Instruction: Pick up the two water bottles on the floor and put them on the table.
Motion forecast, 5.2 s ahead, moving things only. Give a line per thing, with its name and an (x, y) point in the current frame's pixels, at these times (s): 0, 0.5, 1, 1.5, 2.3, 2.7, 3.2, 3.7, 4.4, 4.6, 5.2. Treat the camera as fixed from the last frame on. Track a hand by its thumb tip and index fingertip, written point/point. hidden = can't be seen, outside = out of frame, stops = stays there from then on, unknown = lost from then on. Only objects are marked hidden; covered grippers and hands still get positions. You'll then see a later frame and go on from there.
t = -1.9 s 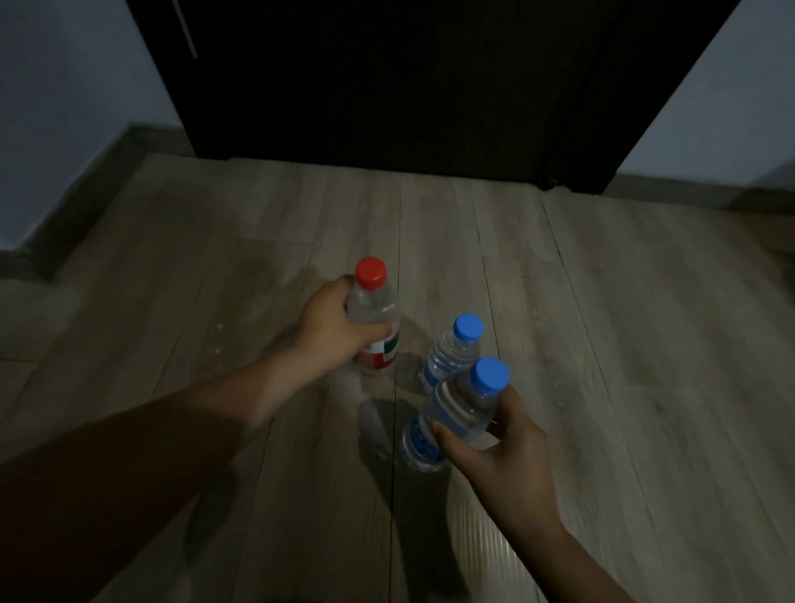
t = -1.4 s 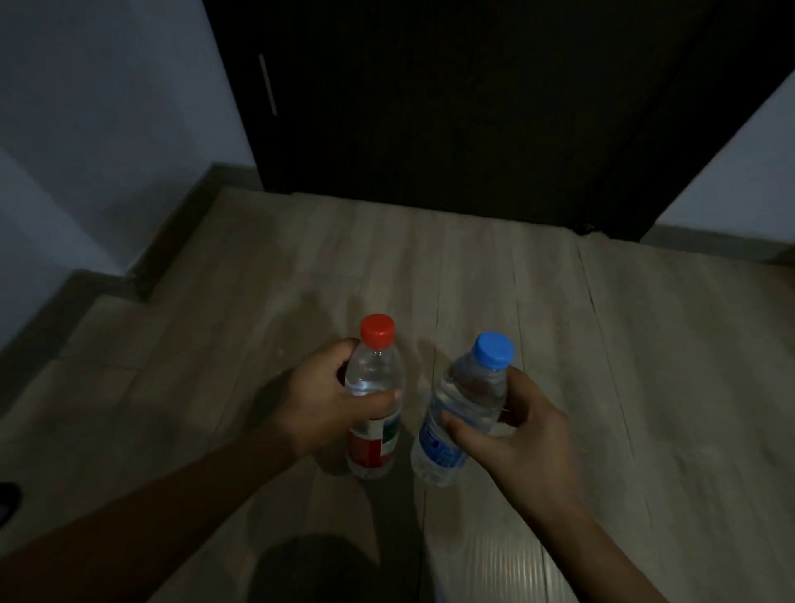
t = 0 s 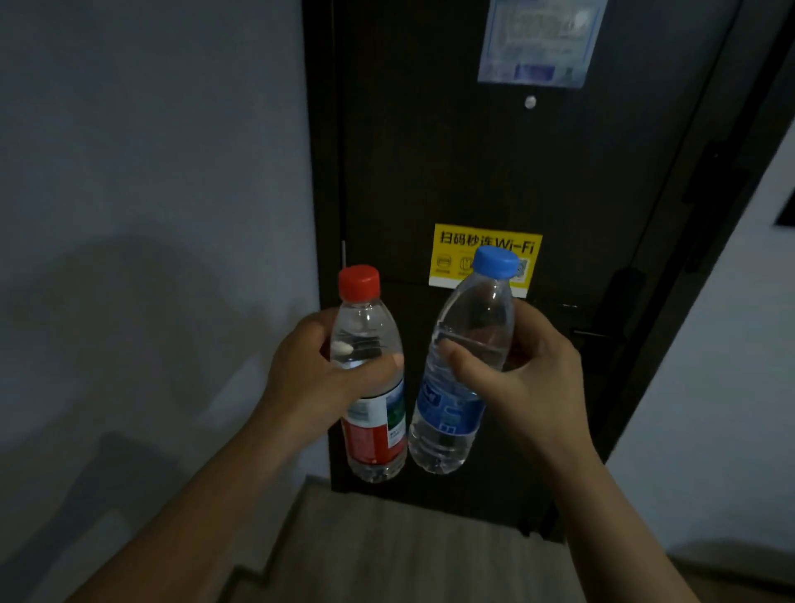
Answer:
red-capped water bottle: (369, 383) (362, 407) hidden hidden hidden hidden hidden hidden hidden hidden hidden
tall blue-capped water bottle: (462, 366) (475, 349) outside hidden hidden hidden hidden hidden hidden hidden hidden
left hand: (394, 362)/(382, 331) (369, 367)/(324, 344) unknown
right hand: (445, 355)/(467, 303) (472, 345)/(455, 282) outside/(76, 527) unknown

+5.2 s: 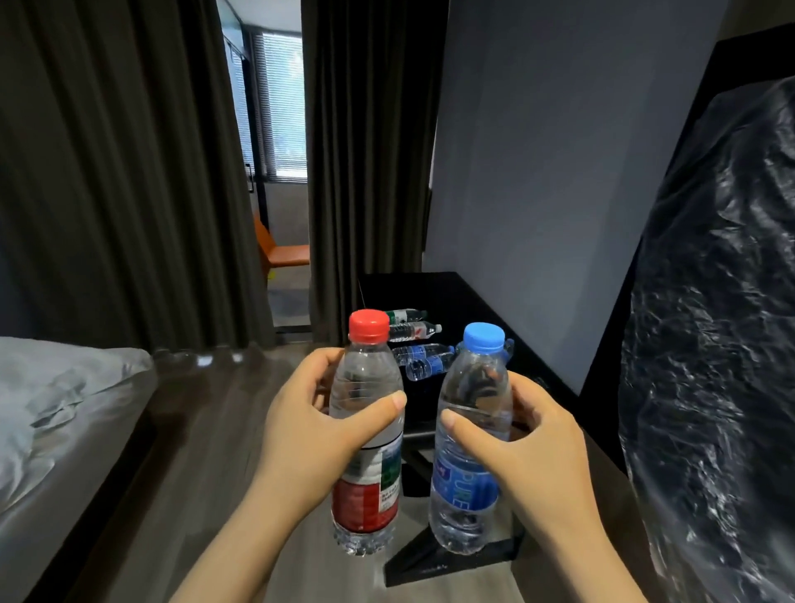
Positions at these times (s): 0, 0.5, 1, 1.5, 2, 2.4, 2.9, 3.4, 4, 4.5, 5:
red-capped water bottle: (366, 435) (365, 317) (400, 280) (411, 270) (417, 289) (420, 304) (427, 314) (437, 328) (443, 335) (443, 327) (437, 313)
tall blue-capped water bottle: (471, 440) (429, 330) (446, 291) (450, 292) (454, 329) (460, 353) (464, 368) (465, 372) (464, 378) (464, 371) (463, 371)
left hand: (401, 406)/(376, 372) (386, 301)/(375, 288) (414, 271)/(407, 261) (425, 267)/(420, 261) (434, 292)/(435, 285) (439, 306)/(437, 305) (446, 317)/(443, 316) (455, 331)/(450, 328) (456, 340)/(450, 334) (449, 333)/(447, 327) (436, 329)/(445, 324)
right hand: (447, 426)/(467, 382) (416, 320)/(432, 297) (437, 280)/(448, 272) (442, 278)/(455, 276) (449, 311)/(461, 310) (456, 333)/(465, 335) (462, 347)/(470, 349) (464, 349)/(471, 353) (465, 354)/(471, 360) (466, 351)/(473, 355) (458, 343)/(467, 343)

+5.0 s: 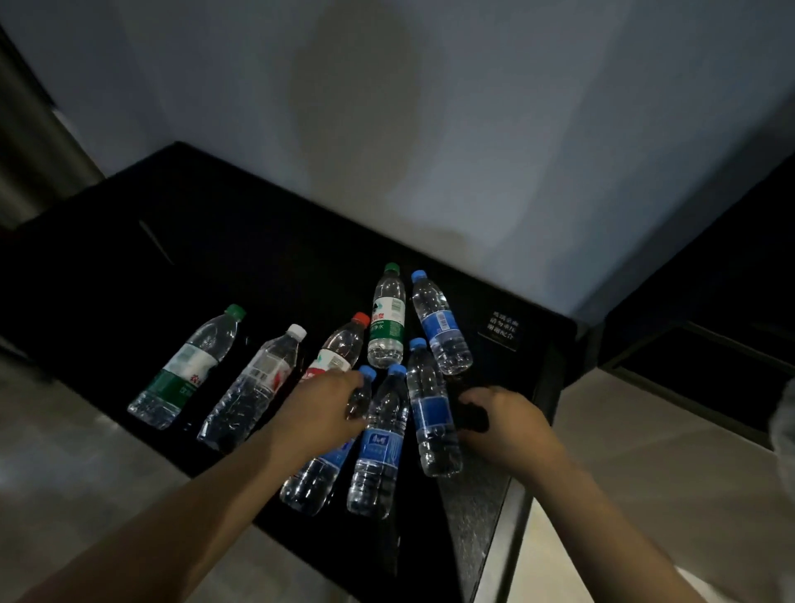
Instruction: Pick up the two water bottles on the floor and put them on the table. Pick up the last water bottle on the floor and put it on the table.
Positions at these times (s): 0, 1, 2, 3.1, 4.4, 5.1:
left hand: (370, 415)/(367, 378) outside unknown
right hand: (456, 428)/(456, 402) outside unknown

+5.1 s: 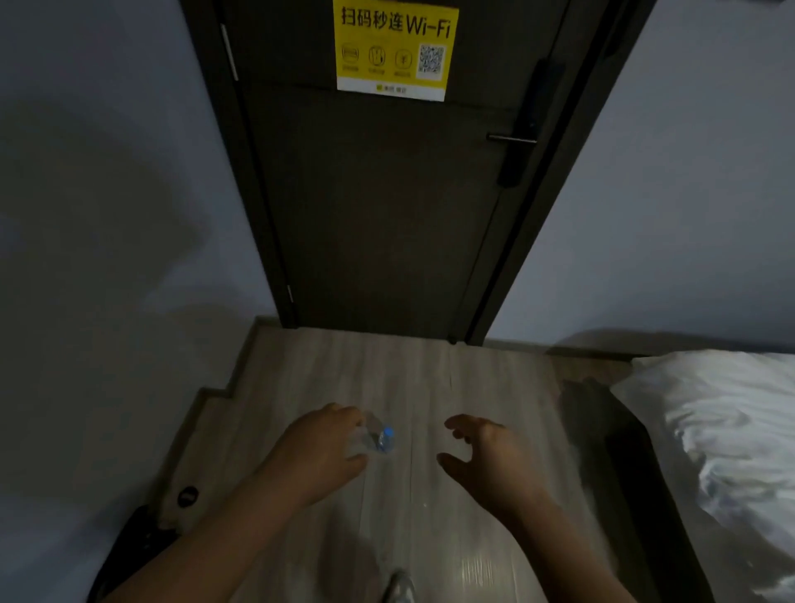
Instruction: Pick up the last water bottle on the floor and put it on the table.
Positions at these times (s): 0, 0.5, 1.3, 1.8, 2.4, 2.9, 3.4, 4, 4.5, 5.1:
small blue-capped water bottle: (384, 439) (384, 439) (384, 439) (384, 439) (387, 439) (388, 446) (394, 429) (402, 363) (362, 292) (49, 555)
left hand: (370, 453)/(367, 417) (369, 422)/(367, 405) (360, 456)/(358, 441) (358, 464)/(358, 454) (355, 464)/(355, 452) (362, 452)/(361, 439) (364, 430)/(361, 421) (353, 370)/(345, 355) (294, 337)/(277, 319) outside
right hand: (435, 455)/(441, 419) (424, 425)/(427, 405) (394, 453)/(399, 437) (389, 452)/(398, 434) (381, 444)/(387, 428) (383, 450)/(386, 436) (384, 435)/(390, 419) (386, 374)/(398, 342) (354, 308)/(356, 258) outside

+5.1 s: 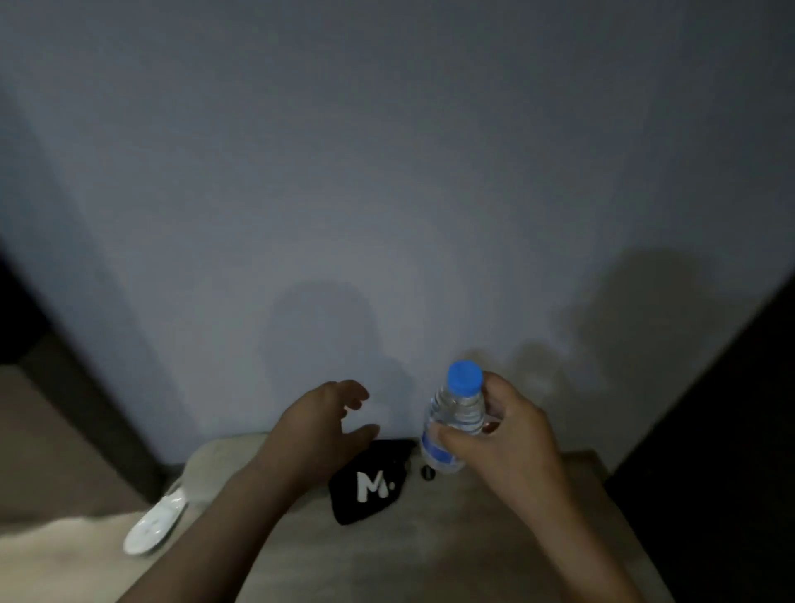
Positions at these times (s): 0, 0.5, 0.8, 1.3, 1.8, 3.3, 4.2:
small blue-capped water bottle: (452, 419) outside outside outside hidden hidden hidden
left hand: (379, 424)/(372, 390) outside outside unknown
right hand: (435, 434)/(453, 387) outside outside unknown

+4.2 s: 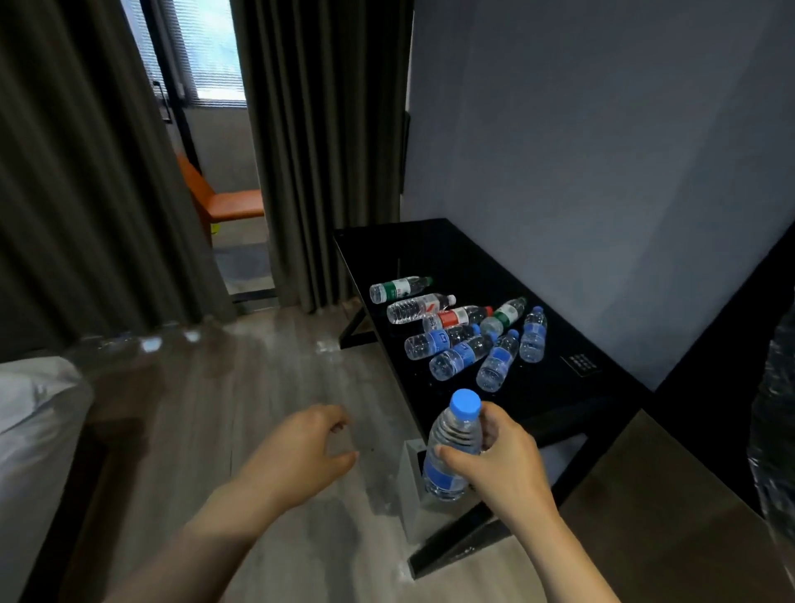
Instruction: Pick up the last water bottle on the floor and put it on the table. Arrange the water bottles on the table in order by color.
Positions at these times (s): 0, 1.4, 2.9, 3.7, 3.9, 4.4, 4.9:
small blue-capped water bottle: (453, 446) (463, 382) (463, 366) stops
left hand: (359, 445)/(356, 413) (406, 316)/(413, 309) (424, 310)/(434, 308) (388, 274)/(399, 271) (394, 271)/(401, 269) (412, 268)/(419, 265) (403, 268)/(410, 266)
right hand: (435, 454)/(454, 416) (450, 366)/(477, 363) (452, 352)/(490, 352) (414, 288)/(423, 285) (419, 280)/(425, 279) (438, 277)/(443, 273) (427, 282)/(433, 283)

